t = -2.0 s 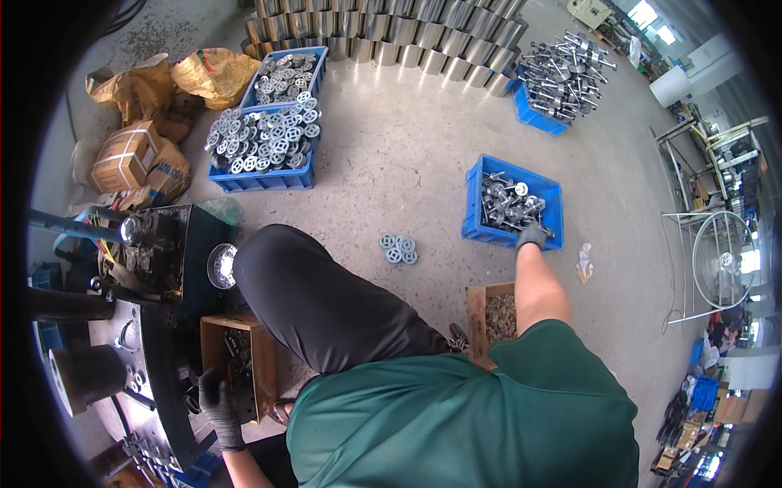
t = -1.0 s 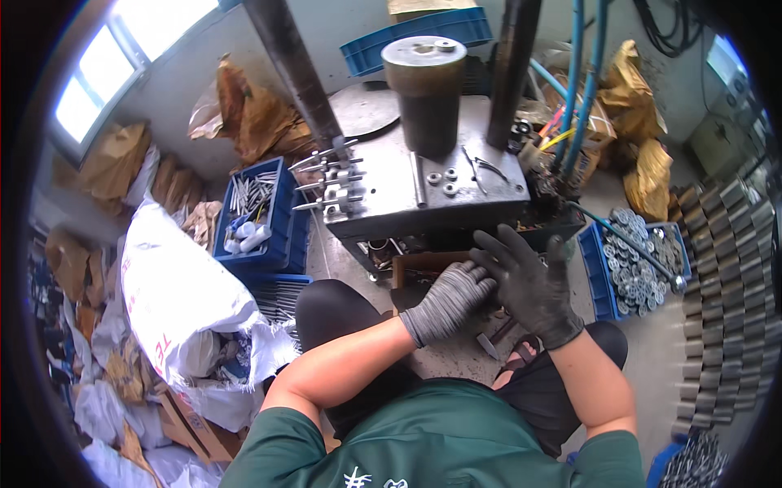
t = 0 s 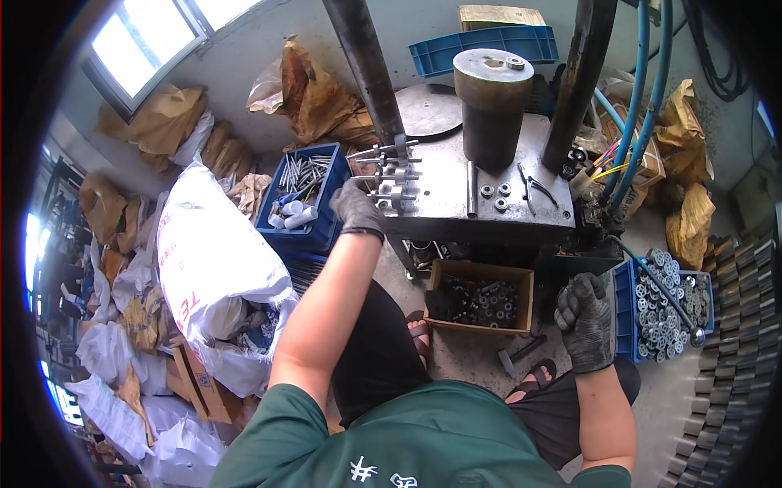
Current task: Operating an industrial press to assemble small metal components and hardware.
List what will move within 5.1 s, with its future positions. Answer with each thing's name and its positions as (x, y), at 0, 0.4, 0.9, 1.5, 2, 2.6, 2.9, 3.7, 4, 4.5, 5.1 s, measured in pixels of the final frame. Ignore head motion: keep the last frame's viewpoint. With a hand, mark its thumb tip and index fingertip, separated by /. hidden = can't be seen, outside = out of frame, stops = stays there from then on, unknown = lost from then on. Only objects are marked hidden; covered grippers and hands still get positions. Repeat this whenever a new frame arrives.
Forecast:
steel shaft with gear rotor: (389, 200) (396, 192) (408, 172) (442, 176) (458, 185) (448, 173) (454, 172) (514, 28) (507, 32) (517, 41) (518, 42)
small metal bushing: (501, 204) (501, 204) (501, 204) (504, 205) (533, 72) (521, 68) (521, 65) (515, 65) (515, 65) hidden hidden
blue press lever with steel ball knob: (660, 283) (660, 283) (660, 283) (660, 283) (660, 283) (660, 283) (660, 283) (660, 283) (660, 283) (660, 283) (640, 296)
left hand: (369, 176)/(369, 175) (379, 173)/(380, 173) (424, 180)/(429, 166) (444, 164)/(445, 160) (474, 200)/(475, 195) (476, 182)/(473, 175) (488, 195)/(484, 185) (522, 45)/(511, 21) (512, 42)/(498, 19) (523, 53)/(514, 30) (532, 54)/(519, 31)
right hand: (582, 277)/(577, 288) (568, 291)/(565, 298) (542, 318)/(533, 308) (506, 212)/(512, 204) (539, 81)/(542, 75) (521, 65)/(527, 62) (533, 84)/(542, 77) (530, 304)/(529, 295) (533, 321)/(535, 307) (626, 320)/(630, 304) (637, 356)/(637, 341)

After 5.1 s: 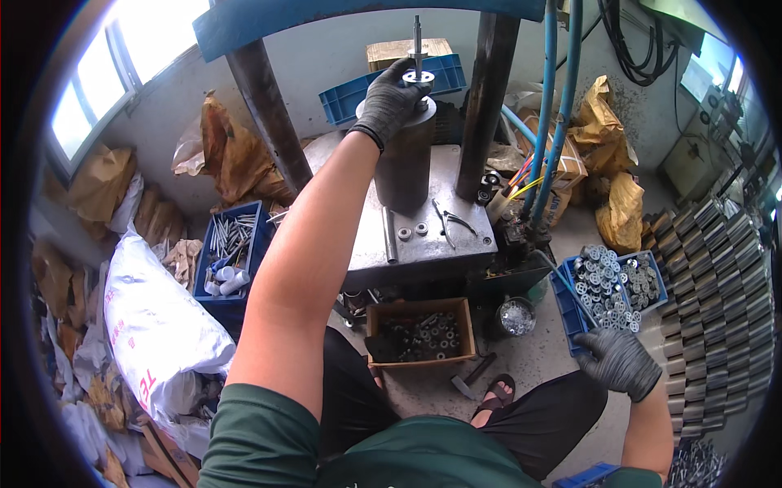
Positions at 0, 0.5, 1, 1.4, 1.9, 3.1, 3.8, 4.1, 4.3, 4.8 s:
steel shaft with gear rotor: (418, 79) (419, 78) (420, 77) (416, 79) (414, 80) (417, 81) (417, 79) (414, 81) (442, 133) (487, 341)
blue press lever with steel ball knob: (577, 300) (577, 305) (578, 302) (583, 277) (591, 256) (576, 298) (594, 217) (590, 210) (592, 217) (597, 288)
left hand: (434, 87)/(421, 65) (435, 88)/(417, 65) (434, 86)/(418, 66) (432, 83)/(423, 73) (431, 81)/(423, 74) (432, 84)/(420, 75) (432, 86)/(425, 76) (429, 94)/(423, 75) (465, 158)/(459, 140) (479, 341)/(496, 317)
right hand: (585, 357)/(583, 343) (588, 363)/(588, 360) (592, 359)/(585, 347) (620, 292)/(618, 276) (627, 230)/(627, 212) (591, 355)/(586, 346) (622, 138)/(623, 133) (604, 119)/(610, 124) (607, 139)/(618, 138) (573, 327)/(576, 302)

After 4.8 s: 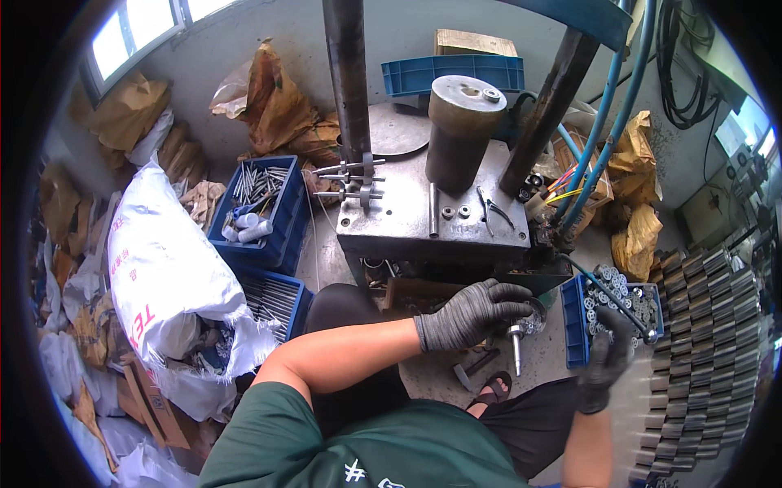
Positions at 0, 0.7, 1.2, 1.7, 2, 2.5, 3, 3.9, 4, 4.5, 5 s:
steel shaft with gear rotor: (514, 327) (485, 322) (489, 308) (543, 328) (636, 398) outside hidden hidden hidden hidden hidden
steel shaft with gear rotor: (360, 195) (360, 195) (360, 195) hidden hidden hidden hidden (354, 178) (351, 178) (395, 177) (404, 190)
left hand: (505, 326)/(527, 305) (491, 323)/(498, 305) (488, 313)/(495, 290) (461, 267)/(467, 258) (453, 260)/(457, 253) (460, 270)/(465, 262) (463, 263)/(468, 255) (334, 165)/(341, 166) (332, 164)/(340, 165) (397, 161)/(397, 155) (420, 189)/(417, 184)
right hand: (596, 324)/(601, 302) (514, 310)/(489, 306) (522, 313)/(506, 305) (559, 316)/(543, 313) (657, 404)/(642, 377) outside outside (510, 345)/(508, 332) (508, 358)/(505, 347) (508, 333)/(505, 320) (458, 236)/(461, 222)

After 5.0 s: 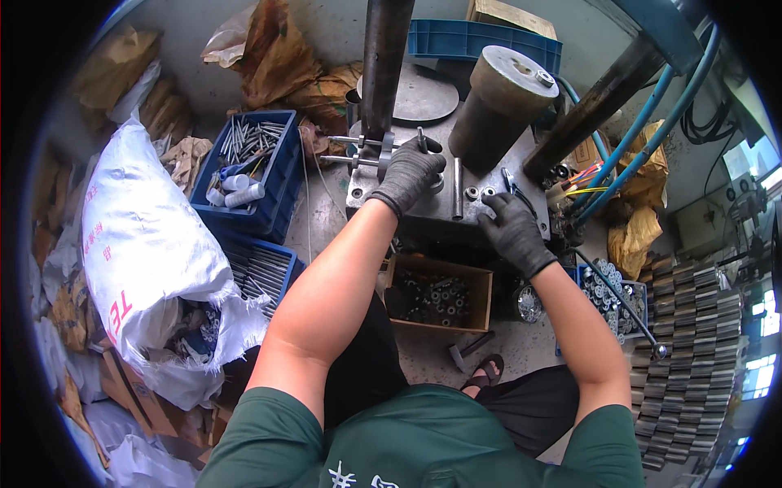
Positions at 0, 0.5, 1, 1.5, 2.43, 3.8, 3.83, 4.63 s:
steel shaft with gear rotor: (428, 161) (423, 156) (436, 163) (435, 163) (456, 159) (554, 55) stops
small metal bushing: (472, 193) (476, 203) (555, 88) (538, 76) (527, 73) (527, 73) (527, 73) hidden
blue press lever with steel ball knob: (621, 301) (621, 301) (621, 301) (621, 301) (621, 301) (609, 286) (610, 289) (592, 307)
left hand: (443, 161)/(438, 154) (433, 161)/(429, 146) (440, 179)/(438, 162) (443, 181)/(440, 171) (450, 170)/(443, 146) (545, 59)/(535, 36) (546, 61)/(537, 37) (549, 65)/(539, 42)
right hand: (481, 219)/(485, 204) (475, 211)/(480, 207) (547, 96)/(554, 92) (542, 75)/(547, 74) (514, 304)/(520, 303) (633, 329)/(633, 309) (632, 334)/(631, 315) (595, 369)/(595, 367)

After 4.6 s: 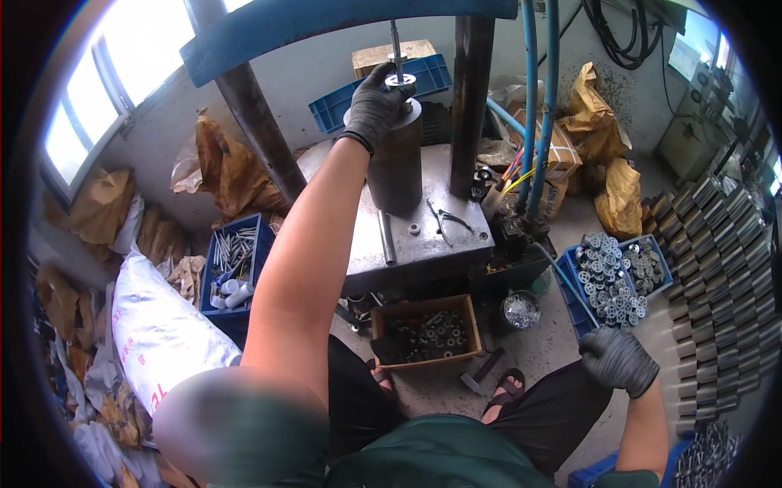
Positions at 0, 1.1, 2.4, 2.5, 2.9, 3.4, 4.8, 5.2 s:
steel shaft with gear rotor: (400, 82) (400, 83) (398, 84) (397, 84) (401, 84) (390, 76) (453, 341) (446, 315)
blue press lever with steel ball knob: (573, 290) (589, 251) (573, 282) (574, 279) (592, 239) (580, 203) (596, 273) (596, 273)
left hand: (415, 89)/(401, 71) (415, 85)/(407, 78) (415, 88)/(405, 82) (414, 86)/(407, 80) (414, 91)/(404, 82) (411, 89)/(400, 78) (463, 342)/(462, 325) (453, 319)/(450, 301)
right hand: (586, 355)/(588, 351) (629, 218)/(626, 199) (593, 334)/(588, 321) (596, 326)/(591, 313) (627, 191)/(626, 175) (600, 115)/(604, 114) (472, 323)/(455, 330) (498, 319)/(483, 319)

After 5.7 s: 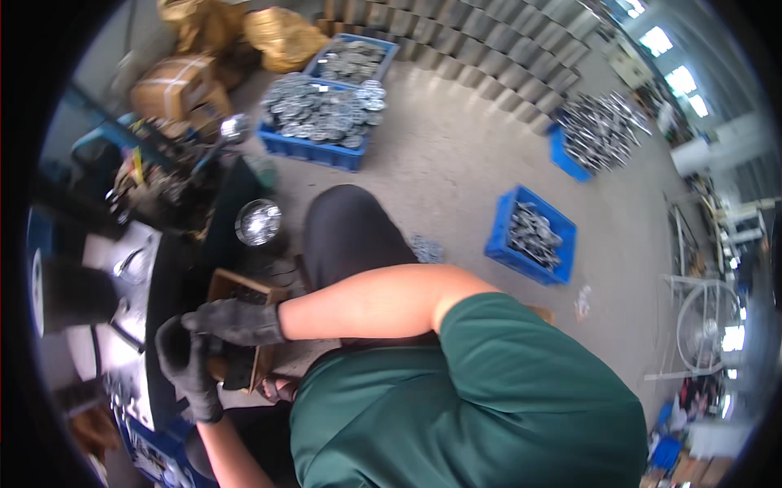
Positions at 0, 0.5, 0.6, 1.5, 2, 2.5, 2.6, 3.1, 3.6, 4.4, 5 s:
steel shaft with gear rotor: (195, 335) (428, 136) (449, 148) hidden hidden hidden hidden hidden hidden hidden hidden
steel shaft with gear rotor: hidden hidden hidden hidden hidden (128, 392) (126, 398) (106, 408) (114, 372) (106, 359) (104, 356)
left hand: (197, 333)/(180, 317) (190, 332)/(183, 318) (197, 333)/(191, 319) (223, 325)/(222, 312) (101, 391)/(97, 389) (126, 412)/(126, 404) (124, 410)/(124, 403) (99, 375)/(98, 374) (114, 337)/(112, 335) (112, 337)/(111, 339) (118, 345)/(112, 342)
right hand: (191, 318)/(197, 334) (466, 111)/(407, 113) (480, 134)/(450, 138) (520, 243)/(515, 246) (373, 128)/(369, 125) (266, 279)/(259, 268) (276, 281)/(269, 271) (260, 281)/(253, 273) (144, 292)/(137, 287) unknown

